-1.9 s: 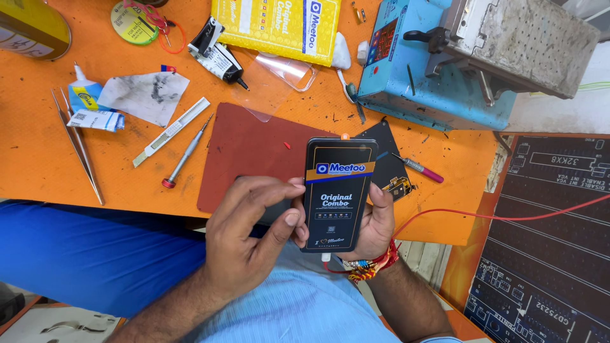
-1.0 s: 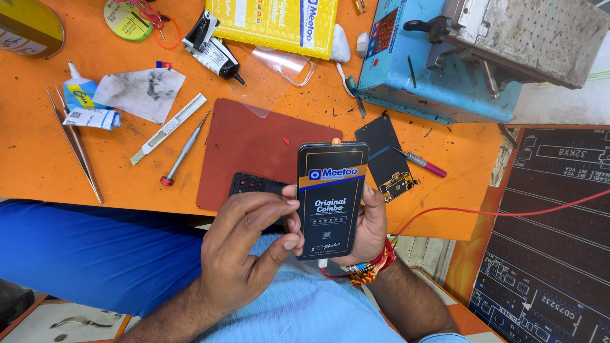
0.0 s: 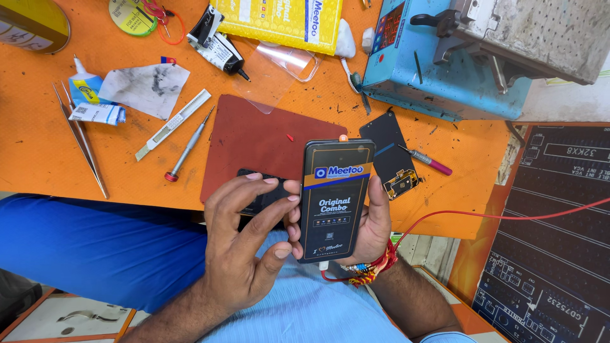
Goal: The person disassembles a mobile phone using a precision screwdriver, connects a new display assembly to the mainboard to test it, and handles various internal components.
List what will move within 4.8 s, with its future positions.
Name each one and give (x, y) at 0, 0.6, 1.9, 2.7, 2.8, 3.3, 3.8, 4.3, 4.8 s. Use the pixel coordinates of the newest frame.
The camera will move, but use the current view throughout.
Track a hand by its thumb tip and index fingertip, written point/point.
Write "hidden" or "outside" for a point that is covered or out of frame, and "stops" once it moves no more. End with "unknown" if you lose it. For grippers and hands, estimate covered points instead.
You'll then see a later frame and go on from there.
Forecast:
right hand: (382, 175)/(289, 184) (383, 178)/(296, 182) (377, 183)/(302, 182) (375, 181)/(304, 172) (374, 181)/(302, 175) (372, 178)/(297, 174) (368, 178)/(296, 166) (365, 178)/(295, 180) (369, 178)/(301, 187)

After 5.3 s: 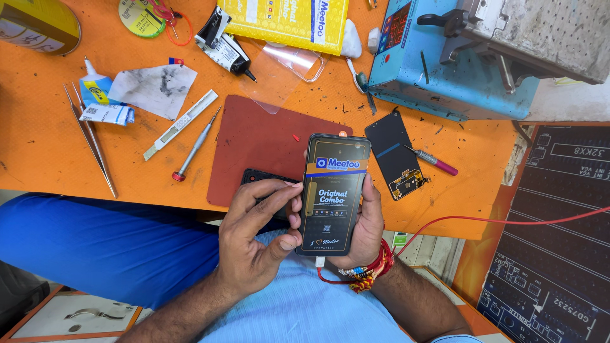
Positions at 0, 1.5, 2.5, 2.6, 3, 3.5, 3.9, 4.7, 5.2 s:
left hand: (297, 241)/(294, 187) (294, 253)/(298, 190) (296, 239)/(295, 182) (295, 240)/(295, 183) (296, 242)/(297, 183) (279, 237)/(290, 176) (282, 239)/(293, 178) (286, 236)/(291, 178) (242, 224)/(258, 169)
right hand: (374, 175)/(306, 182) (378, 177)/(310, 176) (371, 171)/(305, 178) (372, 171)/(306, 178) (370, 170)/(305, 177) (370, 171)/(306, 175) (372, 171)/(303, 174) (367, 172)/(301, 162) (366, 172)/(301, 174)

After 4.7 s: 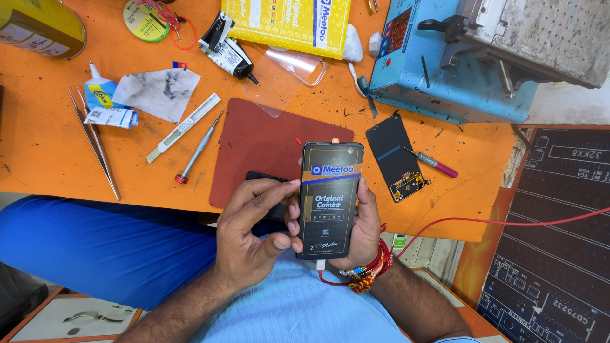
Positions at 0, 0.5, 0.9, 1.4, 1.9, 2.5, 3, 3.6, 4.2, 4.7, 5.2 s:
smartphone with Meetoo screen film and open back: (330, 200) (328, 195) (340, 192) (338, 196) (368, 170) (336, 142) (332, 151) (312, 152) (302, 155) (294, 170) (294, 170)
black phone back cover: (282, 201) (282, 201) (282, 201) (282, 201) (286, 208) (281, 214) (282, 215) (275, 210) (201, 218) (237, 199) (238, 191)
left hand: (288, 242)/(292, 183) (244, 230)/(259, 174) (238, 242)/(252, 190) (278, 244)/(264, 200) (277, 233)/(280, 192) (280, 251)/(275, 201) (283, 212)/(262, 145) (255, 234)/(263, 215) (175, 236)/(180, 220) (186, 206)/(198, 189) (7, 130)/outside
right hand: (368, 176)/(302, 167) (366, 177)/(302, 179) (375, 175)/(315, 174) (379, 177)/(315, 176) (374, 183)/(352, 155) (339, 162)/(333, 107) (334, 171)/(329, 119) (319, 175)/(310, 127) (315, 187)/(306, 148) (268, 209)/(259, 196) (249, 232)/(265, 159)

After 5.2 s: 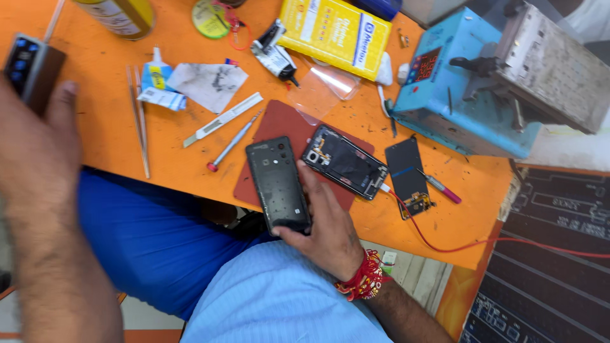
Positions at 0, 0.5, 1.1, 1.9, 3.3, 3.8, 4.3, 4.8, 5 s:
black phone back cover: (278, 186) (267, 183) (276, 179) (281, 172) stops
gray electric rotary glue remover tool: (30, 76) (123, 184) (225, 303) (252, 307) (251, 302) (246, 296) stops
right hand: (280, 228)/(305, 160) (268, 237)/(282, 179) (269, 242)/(274, 189) (279, 231)/(269, 209) (283, 225)/(261, 213) (284, 227)/(260, 215) stops

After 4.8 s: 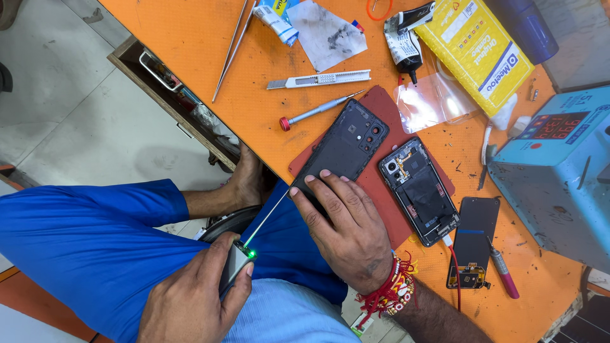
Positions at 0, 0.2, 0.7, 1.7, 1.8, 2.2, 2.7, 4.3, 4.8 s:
gray electric rotary glue remover tool: (232, 271) (231, 268) (233, 263) (239, 260) (239, 258) (240, 255) (243, 251) (243, 243) (243, 240)
left hand: (253, 266)/(231, 228) (252, 263)/(229, 225) (250, 258)/(230, 220) (255, 255)/(235, 218) (256, 254)/(234, 217) (257, 253)/(237, 213) (259, 250)/(239, 209) (257, 244)/(236, 202) (256, 242)/(235, 201)

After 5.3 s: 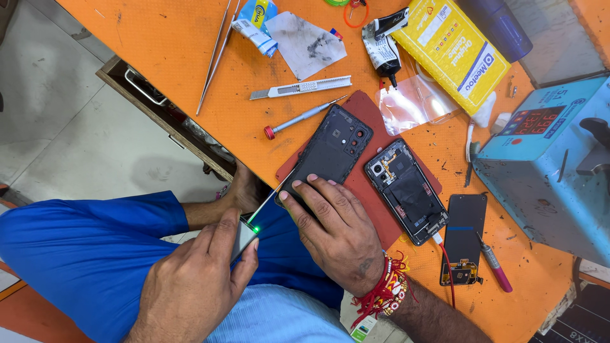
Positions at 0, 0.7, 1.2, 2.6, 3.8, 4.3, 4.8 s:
gray electric rotary glue remover tool: (239, 247) (241, 239) (243, 235) (250, 224) (250, 223) (251, 218) (252, 216)
left hand: (252, 248)/(229, 209) (255, 239)/(233, 205) (257, 235)/(235, 203) (265, 225)/(244, 187) (263, 227)/(241, 191) (267, 219)/(242, 169) (266, 218)/(244, 166)

